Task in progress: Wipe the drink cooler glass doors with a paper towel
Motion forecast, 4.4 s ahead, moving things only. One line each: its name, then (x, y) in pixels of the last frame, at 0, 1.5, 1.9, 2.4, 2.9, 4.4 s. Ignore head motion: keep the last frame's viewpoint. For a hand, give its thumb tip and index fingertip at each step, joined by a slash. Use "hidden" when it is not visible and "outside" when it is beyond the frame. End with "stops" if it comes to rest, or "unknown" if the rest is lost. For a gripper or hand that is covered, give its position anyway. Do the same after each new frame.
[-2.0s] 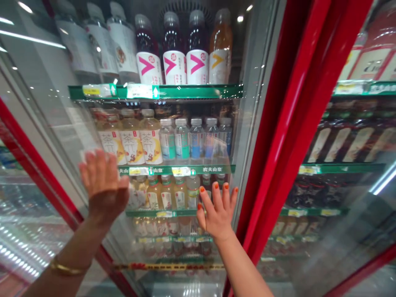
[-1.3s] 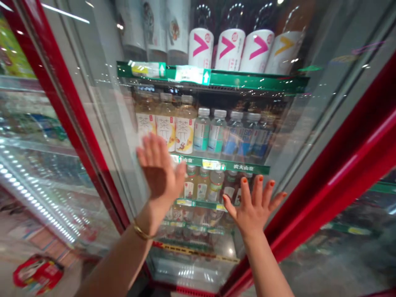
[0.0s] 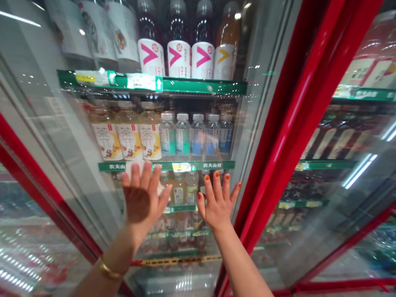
white paper towel: (144, 178) (230, 186) (213, 190) (216, 188) (206, 190) (214, 184)
left hand: (173, 186)/(163, 168) (212, 207)/(213, 177) (152, 169)/(135, 145) (139, 179)/(122, 157) (133, 185)/(116, 165) (124, 187)/(104, 165)
right hand: (202, 193)/(207, 177) (215, 226)/(227, 196) (196, 197)/(202, 184) (201, 190)/(205, 175) (196, 186)/(206, 171) (206, 183)/(224, 168)

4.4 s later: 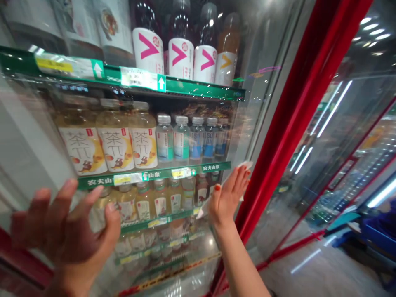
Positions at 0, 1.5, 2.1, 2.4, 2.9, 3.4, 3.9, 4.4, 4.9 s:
white paper towel: (225, 188) (220, 190) (188, 165) (190, 196) (165, 175) (174, 167) (203, 192) (180, 199) (202, 193)
left hand: (118, 208)/(95, 185) (129, 203)/(121, 188) (112, 229)/(96, 220) (115, 229)/(97, 220) (107, 239)/(83, 235) (108, 237)/(76, 235) (116, 209)/(98, 194) (116, 211)/(98, 197) (116, 212)/(99, 198)
right hand: (214, 188)/(236, 172) (212, 192)/(233, 176) (172, 184)/(175, 162) (178, 201)/(184, 180) (147, 192)/(130, 173) (156, 185)/(155, 161) (191, 194)/(199, 177) (174, 227)/(166, 206) (181, 207)/(190, 187)

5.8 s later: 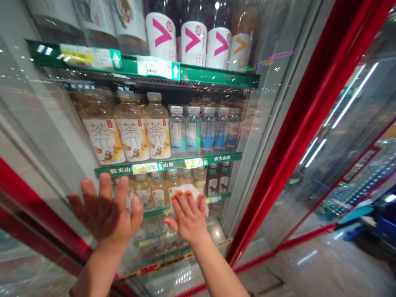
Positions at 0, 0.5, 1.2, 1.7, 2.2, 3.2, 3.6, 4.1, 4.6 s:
white paper towel: (189, 198) (206, 198) (229, 187) (232, 153) (226, 140) (225, 146) (235, 157) (243, 162) (251, 149)
left hand: (136, 198)/(123, 181) (137, 199)/(124, 181) (138, 197)/(125, 181) (140, 196)/(125, 182) (139, 195)/(123, 180) (138, 195)/(123, 181) (137, 196)/(123, 182) (137, 196)/(123, 181) (144, 201)/(112, 187)
right hand: (169, 216)/(171, 195) (187, 210)/(194, 195) (224, 185)/(246, 171) (221, 153)/(247, 133) (213, 142)/(239, 116) (207, 147)/(233, 122) (219, 159)/(241, 137) (230, 165)/(255, 146) (232, 148)/(262, 128)

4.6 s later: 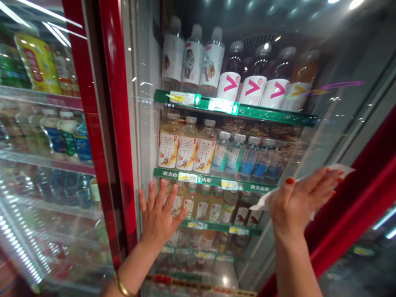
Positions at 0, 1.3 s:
white paper towel: (303, 188) (177, 188)
left hand: (187, 206)/(174, 187) (171, 220)/(166, 212)
right hand: (279, 181)/(319, 169) (170, 212)/(151, 204)

